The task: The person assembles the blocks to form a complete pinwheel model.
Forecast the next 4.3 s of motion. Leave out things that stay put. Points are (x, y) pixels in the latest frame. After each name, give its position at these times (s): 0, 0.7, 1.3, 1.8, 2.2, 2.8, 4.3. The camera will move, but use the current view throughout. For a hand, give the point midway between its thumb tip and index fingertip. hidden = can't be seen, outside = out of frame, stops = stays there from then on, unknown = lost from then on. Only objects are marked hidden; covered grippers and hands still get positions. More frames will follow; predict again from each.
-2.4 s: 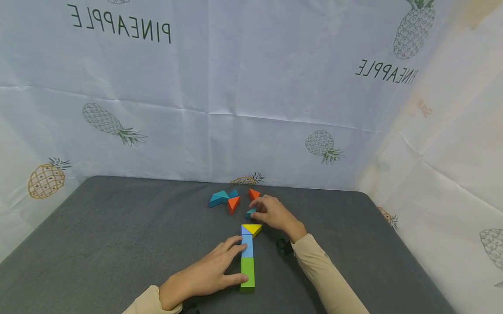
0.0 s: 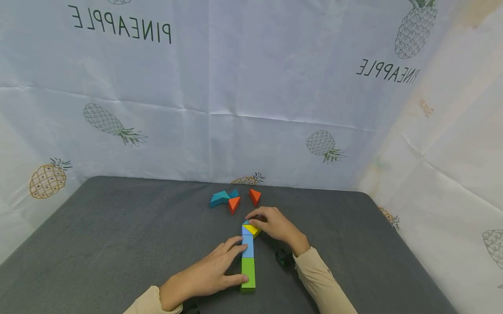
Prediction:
right hand: (247, 224) (245, 224) (238, 231) (239, 230) (241, 229) (241, 230) (254, 206)

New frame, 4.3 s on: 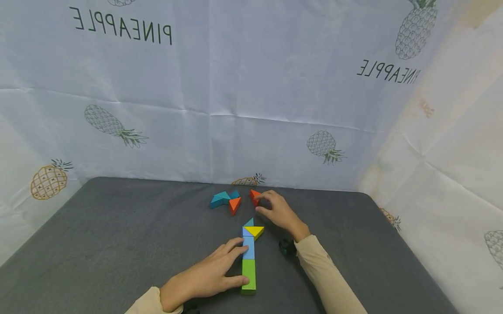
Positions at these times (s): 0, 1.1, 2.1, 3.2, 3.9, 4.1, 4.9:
orange triangular block: (255, 196) (255, 196) (254, 202) (249, 208) (248, 212) (248, 213) (245, 217)
right hand: (255, 206) (254, 201) (252, 207) (249, 205) (247, 209) (246, 211) (244, 216)

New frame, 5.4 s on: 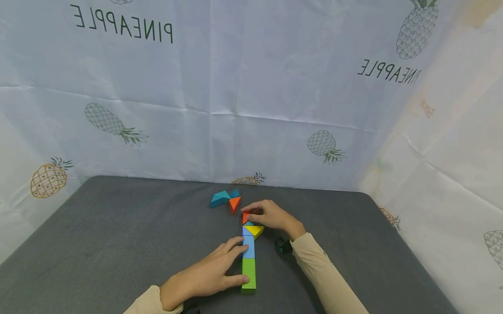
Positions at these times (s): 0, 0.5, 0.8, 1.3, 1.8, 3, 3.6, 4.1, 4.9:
right hand: (244, 217) (244, 218) (243, 216) (247, 218) (248, 224) stops

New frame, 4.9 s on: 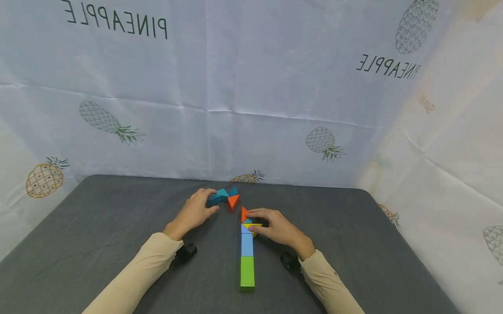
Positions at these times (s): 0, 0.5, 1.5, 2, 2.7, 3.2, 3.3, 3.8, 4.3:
small blue triangular block: (214, 199) (214, 198) (215, 204) (218, 207) (226, 215) (230, 218) (231, 218) (234, 219) (237, 219)
left hand: (216, 202) (215, 202) (215, 205) (217, 208) (226, 218) (229, 218) (229, 218) (233, 220) (235, 219)

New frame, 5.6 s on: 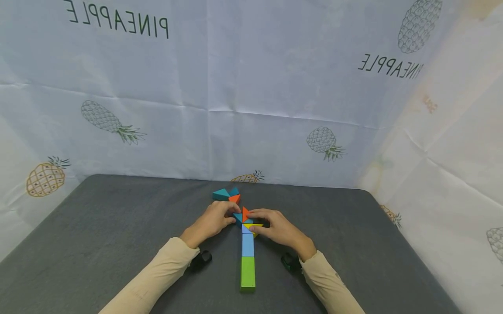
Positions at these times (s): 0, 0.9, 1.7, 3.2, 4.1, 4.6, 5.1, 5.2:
large teal triangular block: (222, 194) (222, 194) (221, 193) (219, 196) (218, 201) (219, 206) (222, 212) (223, 212)
left hand: (237, 220) (226, 209) (219, 196) (219, 197) (217, 201) (218, 207) (221, 213) (221, 215)

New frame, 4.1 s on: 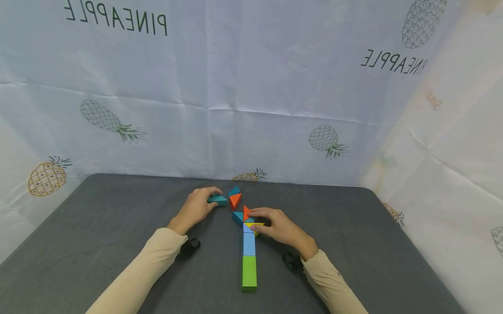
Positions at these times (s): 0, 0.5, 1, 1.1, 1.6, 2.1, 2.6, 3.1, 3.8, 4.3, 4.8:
large teal triangular block: (219, 200) (220, 205) (223, 211) (224, 212) (227, 218) (230, 219) stops
left hand: (218, 200) (219, 207) (222, 212) (222, 214) (227, 221) (229, 221) (232, 220) (233, 221) (232, 215) (232, 207) (231, 200)

